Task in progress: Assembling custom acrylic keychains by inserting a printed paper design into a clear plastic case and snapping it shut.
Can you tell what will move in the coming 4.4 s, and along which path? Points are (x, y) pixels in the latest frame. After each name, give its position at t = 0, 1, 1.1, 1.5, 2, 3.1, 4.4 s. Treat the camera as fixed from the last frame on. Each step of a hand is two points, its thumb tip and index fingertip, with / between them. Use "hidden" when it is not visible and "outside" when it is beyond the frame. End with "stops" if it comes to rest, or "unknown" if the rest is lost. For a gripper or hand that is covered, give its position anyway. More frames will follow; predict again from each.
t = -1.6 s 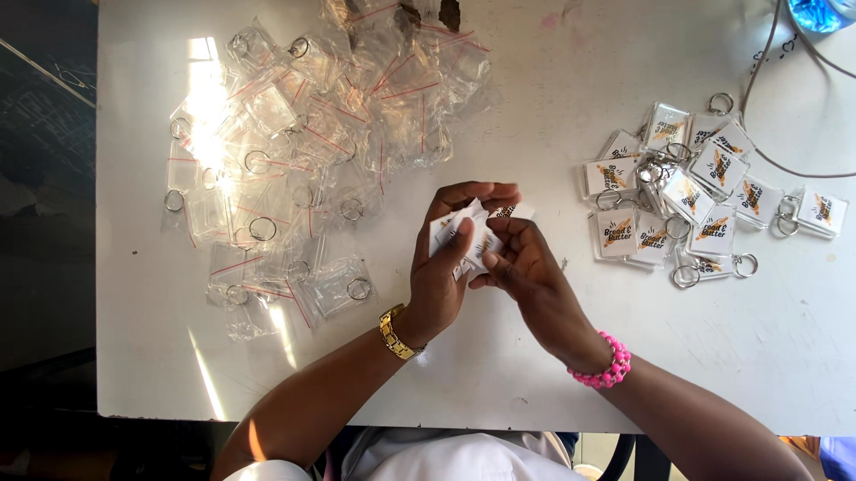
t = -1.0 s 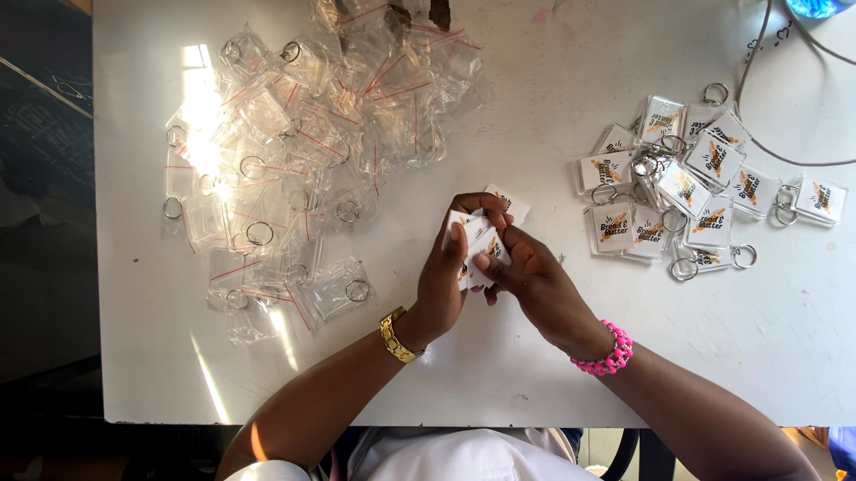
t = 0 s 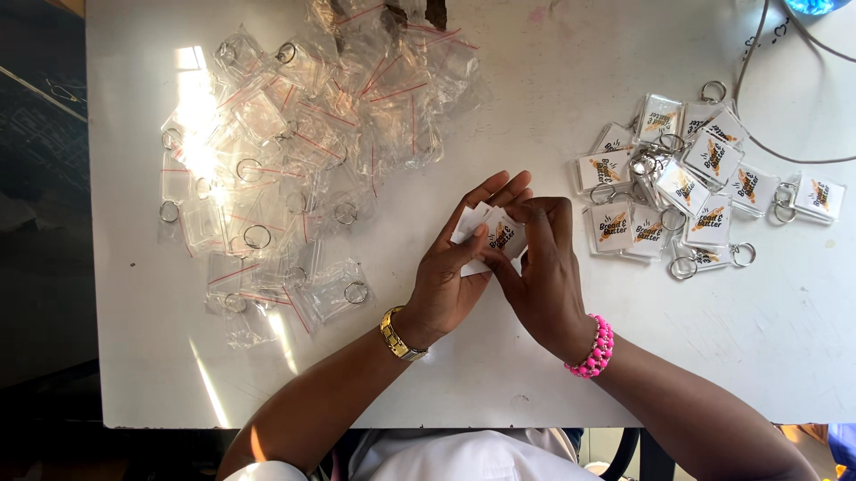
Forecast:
stack of printed paper inserts: (490, 237) (489, 220) (490, 222) (499, 228) (520, 240) (528, 235) (526, 234)
left hand: (487, 218)/(505, 173) (511, 245)/(503, 174) (517, 252)/(505, 172) (526, 260)/(518, 198) (541, 271)/(523, 186) (545, 299)/(532, 201) (528, 260)/(523, 197)
right hand: (477, 245)/(510, 211) (512, 229)/(485, 228) (507, 228)/(482, 231) (522, 218)/(488, 229) (515, 231)/(489, 214) (504, 264)/(495, 218) (540, 210)/(502, 211)

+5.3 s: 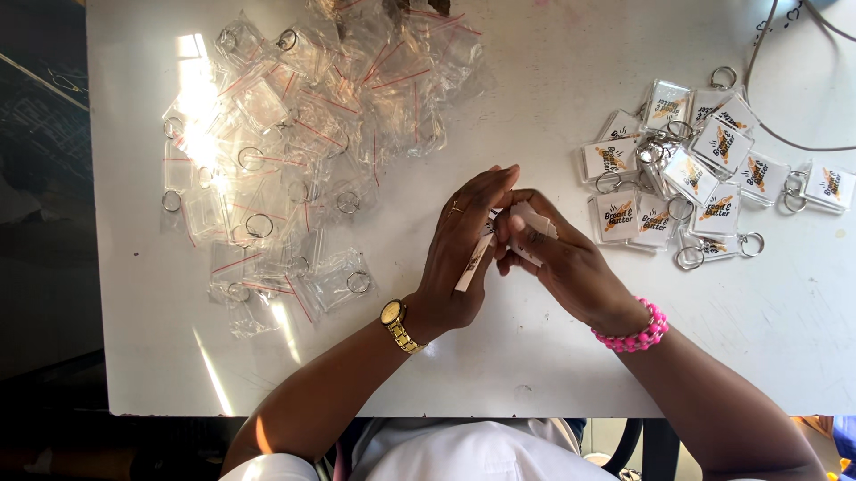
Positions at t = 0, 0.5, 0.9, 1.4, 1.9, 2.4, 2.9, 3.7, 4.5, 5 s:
stack of printed paper inserts: (530, 231) (513, 262) (559, 214) (561, 204) (529, 200) (505, 228) (489, 231) (488, 243) (491, 206) (508, 196)
left hand: (489, 231)/(515, 176) (516, 245)/(503, 170) (483, 243)/(487, 160) (519, 256)/(518, 181) (506, 253)/(499, 213) (500, 254)/(494, 202) (454, 252)/(451, 210) (486, 280)/(492, 213) (482, 217)/(491, 182) (483, 214)/(490, 189)
right hand: (516, 219)/(493, 205) (465, 289)/(497, 238) (571, 211)/(532, 173) (524, 232)/(546, 177) (539, 197)/(538, 165) (513, 238)/(517, 216) (498, 245)/(503, 207) (488, 251)/(490, 223) (497, 215)/(498, 197) (538, 183)/(545, 181)

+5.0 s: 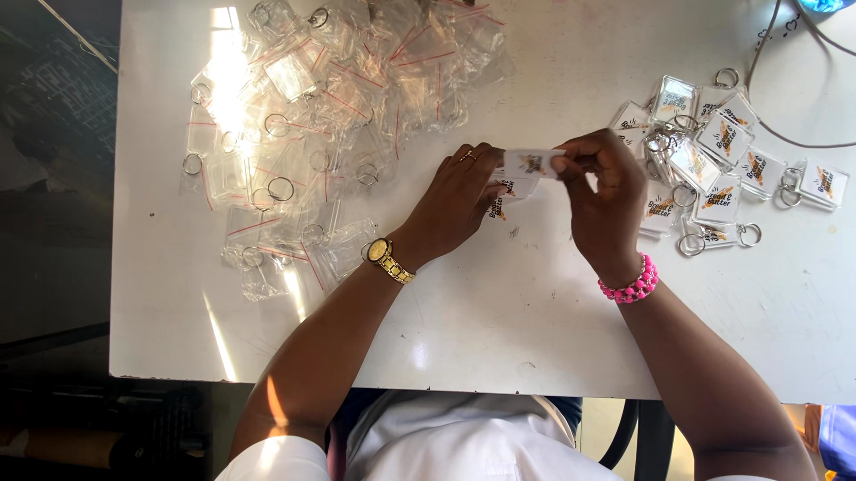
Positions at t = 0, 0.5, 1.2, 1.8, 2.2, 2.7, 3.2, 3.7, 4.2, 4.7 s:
stack of printed paper inserts: (524, 170) (507, 174) (486, 143) (516, 180) (514, 182) (517, 184) (524, 169) (509, 167) (522, 171) (516, 179)
left hand: (499, 188)/(507, 163) (504, 185)/(508, 160) (486, 156)/(476, 135) (494, 187)/(507, 170) (503, 213)/(523, 132) (495, 213)/(520, 133) (501, 183)/(512, 141) (493, 178)/(502, 140) (499, 175)/(517, 143) (513, 193)/(516, 156)
right hand: (555, 155)/(562, 153) (510, 189)/(538, 162) (501, 223)/(506, 214) (514, 188)/(526, 171) (512, 192)/(524, 174) (499, 200)/(506, 162) (515, 184)/(526, 150) (488, 208)/(529, 129) (517, 182)/(524, 167) (505, 193)/(518, 169)

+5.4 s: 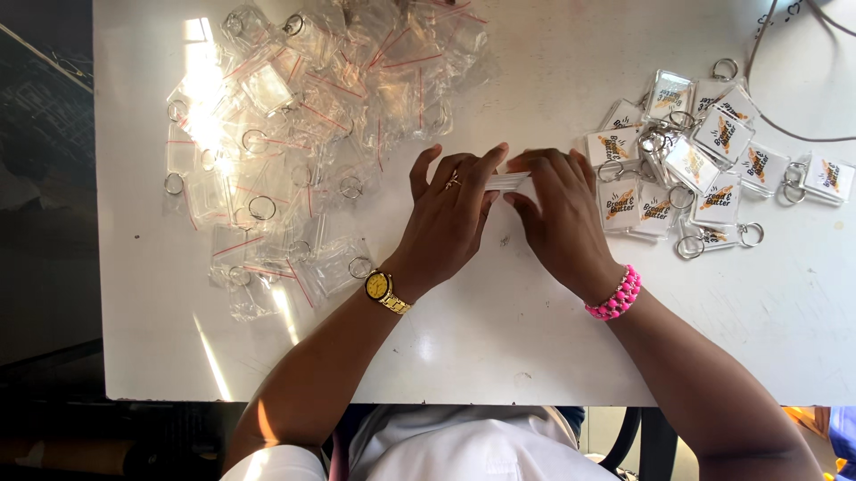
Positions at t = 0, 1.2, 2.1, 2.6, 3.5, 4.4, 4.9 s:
left hand: (492, 191)/(504, 146) (490, 198)/(482, 183) (504, 191)/(497, 178) (498, 190)/(491, 176) (488, 190)/(491, 179) (495, 192)/(495, 175) (494, 186)/(487, 170)
right hand: (503, 195)/(510, 171) (505, 197)/(502, 181) (509, 193)/(509, 178) (474, 229)/(524, 148) (490, 206)/(514, 139) (493, 222)/(502, 148) (498, 200)/(523, 136)

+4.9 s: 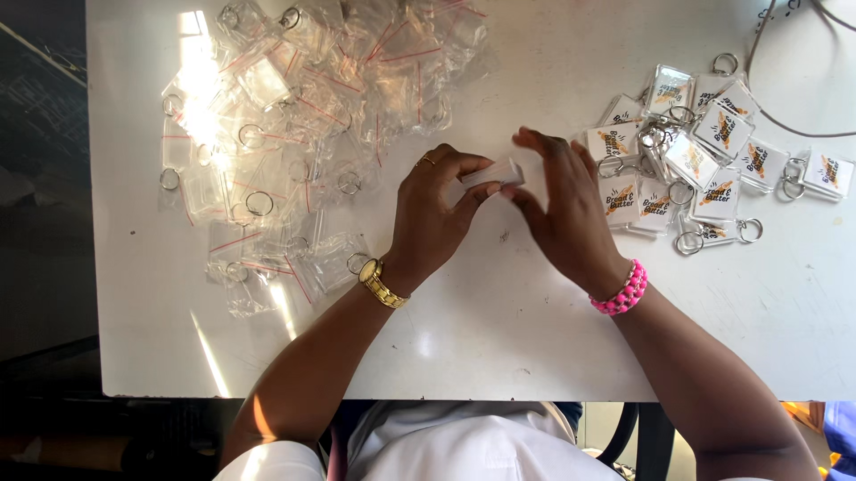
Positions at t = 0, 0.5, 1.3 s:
stack of printed paper inserts: (492, 175) (516, 196) (525, 189)
left hand: (494, 182)/(488, 165) (509, 203)/(498, 192) (493, 198)/(494, 196)
right hand: (498, 195)/(524, 131) (520, 192)/(524, 172) (530, 176)/(543, 148)

